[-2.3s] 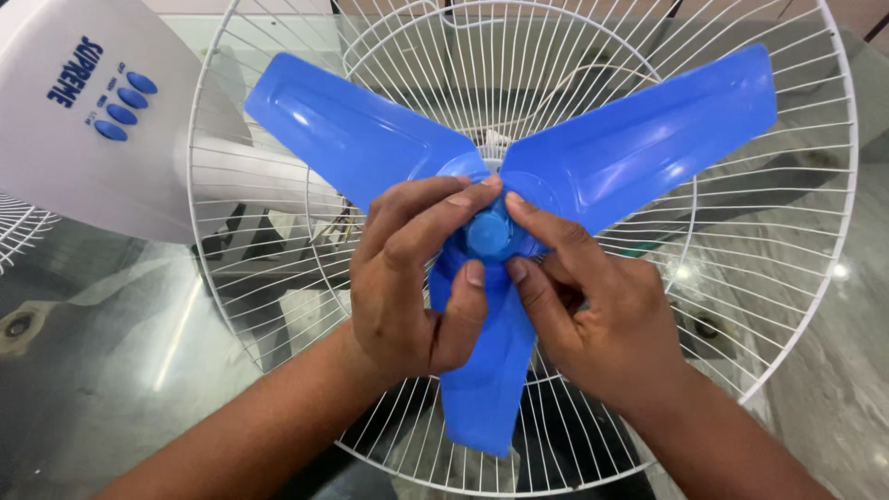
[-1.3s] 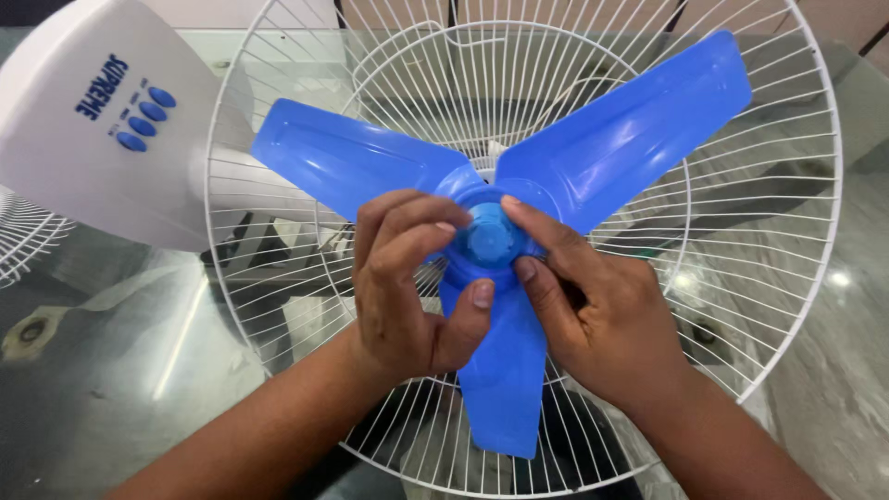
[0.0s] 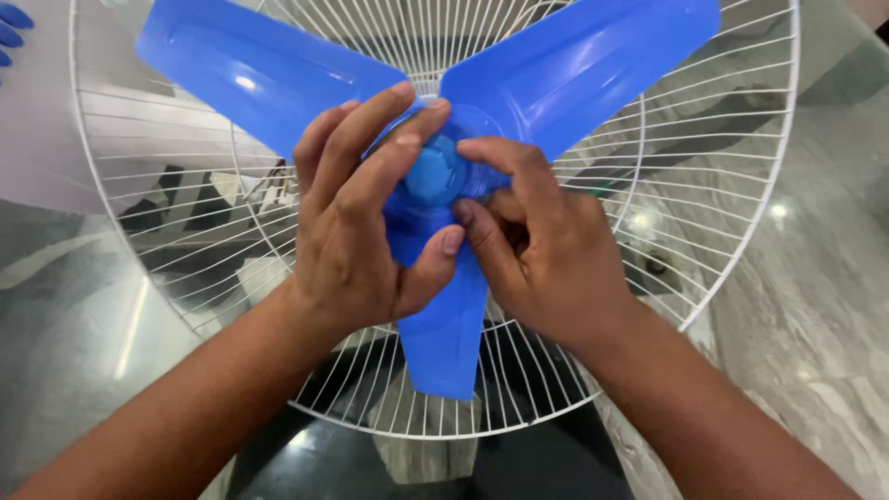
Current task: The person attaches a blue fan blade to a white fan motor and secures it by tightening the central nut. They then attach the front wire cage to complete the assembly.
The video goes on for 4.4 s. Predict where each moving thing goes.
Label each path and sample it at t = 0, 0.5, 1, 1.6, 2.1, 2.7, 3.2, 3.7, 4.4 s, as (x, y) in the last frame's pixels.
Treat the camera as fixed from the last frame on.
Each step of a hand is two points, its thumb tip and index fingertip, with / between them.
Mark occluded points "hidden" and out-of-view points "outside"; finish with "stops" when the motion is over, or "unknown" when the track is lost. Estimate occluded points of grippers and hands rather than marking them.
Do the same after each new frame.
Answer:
blue three-blade fan propeller: (435, 164) (434, 168) (437, 164) (440, 172) (440, 171) (442, 170) (442, 170) (443, 175) (450, 177)
left hand: (453, 219)/(409, 147) (434, 220)/(384, 161) (374, 195)/(314, 136) (398, 209)/(336, 140) (388, 200)/(328, 123) (409, 219)/(367, 141) (383, 204)/(338, 116) (397, 229)/(365, 146) (442, 207)/(412, 162)
right hand: (463, 207)/(472, 144) (459, 208)/(463, 133) (464, 216)/(473, 138) (466, 219)/(483, 150) (469, 220)/(481, 161) (469, 215)/(477, 146) (469, 219)/(475, 147) (469, 222)/(488, 144) (467, 232)/(490, 161)

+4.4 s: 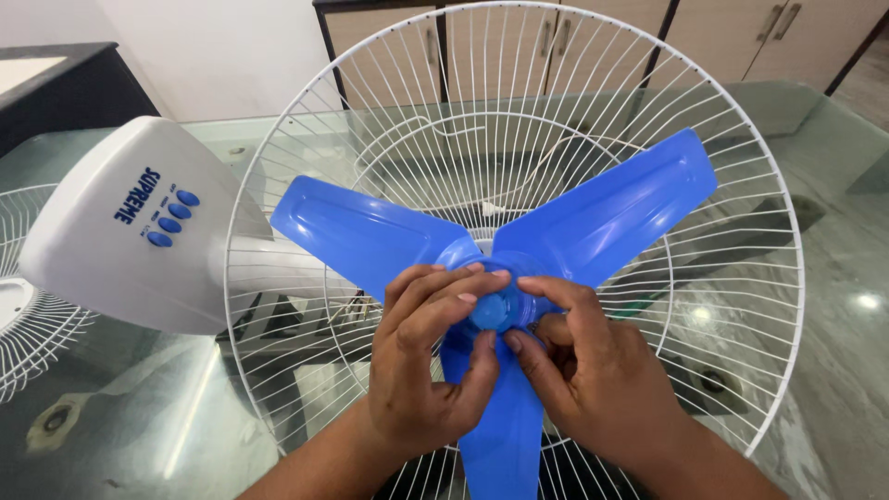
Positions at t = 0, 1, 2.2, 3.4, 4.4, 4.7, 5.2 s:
blue three-blade fan propeller: (496, 296) (489, 289) (490, 295) (498, 281) (499, 276) (506, 274) (494, 277)
light blue blade nut: (492, 307) (486, 296) (480, 296) (494, 287) (498, 288) (498, 284) (491, 287)
left hand: (492, 328)/(468, 302) (515, 330)/(434, 297) (482, 309)/(470, 301) (505, 315)/(495, 263) (519, 317)/(493, 268) (533, 321)/(478, 283) (521, 315)/(489, 261)
right hand: (514, 345)/(531, 281) (508, 334)/(514, 272) (531, 327)/(532, 265) (600, 371)/(588, 308) (570, 313)/(596, 269) (572, 413)/(584, 365) (536, 346)/(545, 285)

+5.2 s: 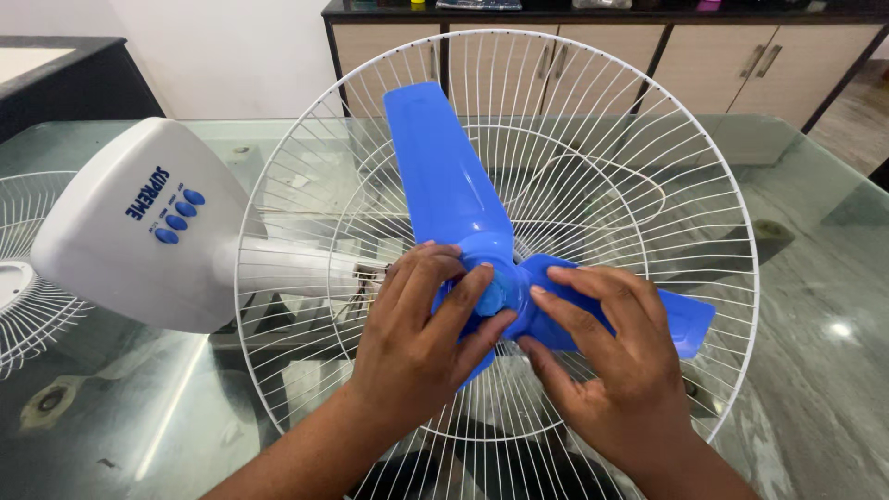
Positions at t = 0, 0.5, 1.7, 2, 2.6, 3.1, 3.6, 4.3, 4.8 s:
left hand: (512, 318)/(487, 269) (509, 322)/(489, 272) (516, 325)/(482, 279) (518, 327)/(477, 281) (516, 323)/(475, 280) (520, 323)/(480, 281) (520, 326)/(476, 283) (519, 327)/(473, 284) (490, 320)/(471, 289)
right hand: (524, 347)/(534, 292) (526, 402)/(543, 303) (585, 361)/(588, 318) (547, 347)/(558, 309) (544, 429)/(543, 369) (532, 351)/(538, 320) (615, 311)/(627, 281) (523, 361)/(529, 301) (536, 354)/(527, 305)

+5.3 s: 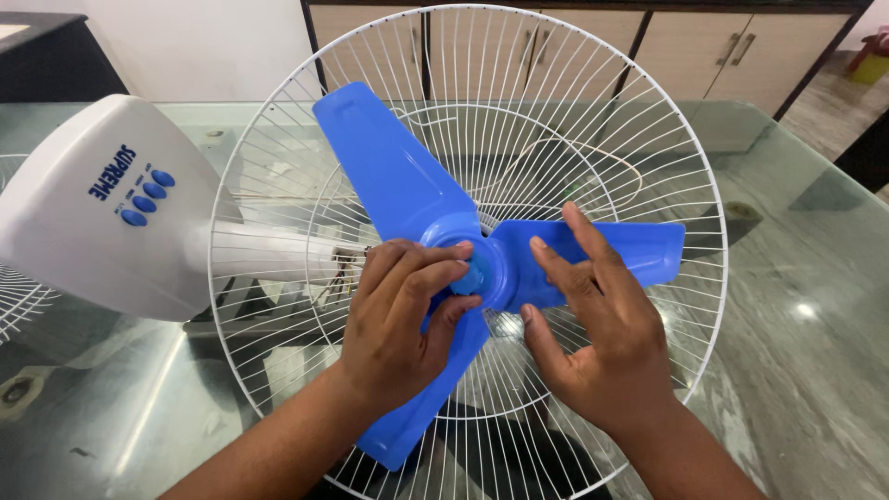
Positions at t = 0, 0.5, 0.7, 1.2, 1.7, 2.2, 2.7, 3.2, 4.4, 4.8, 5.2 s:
left hand: (475, 297)/(465, 267) (462, 309)/(484, 259) (461, 314)/(489, 269) (494, 309)/(472, 249) (457, 294)/(477, 255) (485, 314)/(463, 233) (494, 312)/(455, 226) (473, 302)/(452, 229) (454, 288)/(464, 227) (476, 305)/(459, 226) (452, 301)/(488, 252)

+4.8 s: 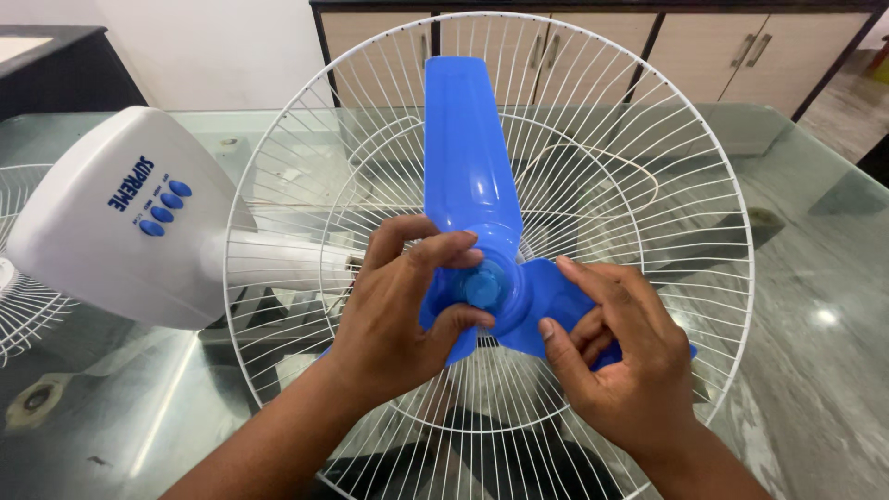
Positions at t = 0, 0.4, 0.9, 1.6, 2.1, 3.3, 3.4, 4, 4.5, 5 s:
blue three-blade fan propeller: (483, 286) (484, 289) (483, 288) (484, 290) (477, 288) (479, 294) (481, 297) (475, 304) (474, 296) (490, 292)
left hand: (490, 317)/(473, 238) (466, 312)/(503, 264) (494, 338)/(493, 260) (501, 347)/(482, 269) (459, 317)/(491, 267) (481, 316)/(498, 285) (479, 318)/(498, 291) (489, 318)/(488, 274) (474, 305)/(483, 279) (483, 305)/(497, 275)
right hand: (547, 324)/(563, 264) (548, 323)/(562, 263) (546, 321)/(562, 262) (547, 326)/(564, 266) (547, 326)/(558, 268) (543, 327)/(555, 273) (544, 329)/(556, 274) (647, 439)/(674, 405) outside outside

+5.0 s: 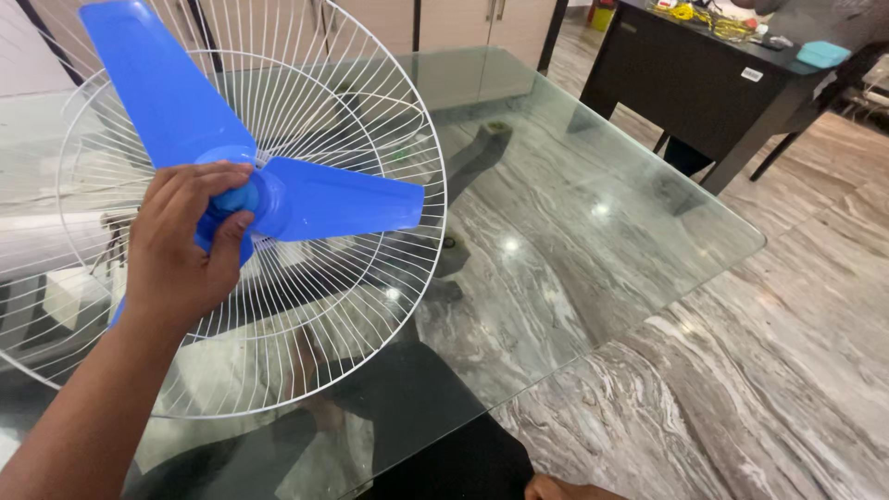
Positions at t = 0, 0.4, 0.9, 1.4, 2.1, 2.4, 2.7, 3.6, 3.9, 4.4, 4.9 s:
blue three-blade fan propeller: (244, 197) (240, 195) (242, 205) (228, 199) (235, 195) (241, 199) (239, 200) (233, 216) (225, 211) (240, 210) (243, 207)
left hand: (245, 212)/(243, 179) (248, 230)/(238, 174) (168, 205)/(67, 175) (231, 239)/(183, 178) (250, 258)/(185, 175) (252, 260)/(186, 175) (248, 257)/(194, 178) (236, 272)/(198, 195) (242, 268)/(195, 192) (249, 262)/(204, 190) (255, 263)/(205, 188)
right hand: outside/(555, 475) (316, 328)/(306, 336) (237, 245)/(253, 193) (243, 235)/(213, 184) (244, 234)/(236, 189) (240, 235)/(217, 177) (241, 233)/(207, 186) (228, 238)/(221, 176) (241, 237)/(209, 186) (236, 240)/(221, 176) (232, 238)/(234, 186)

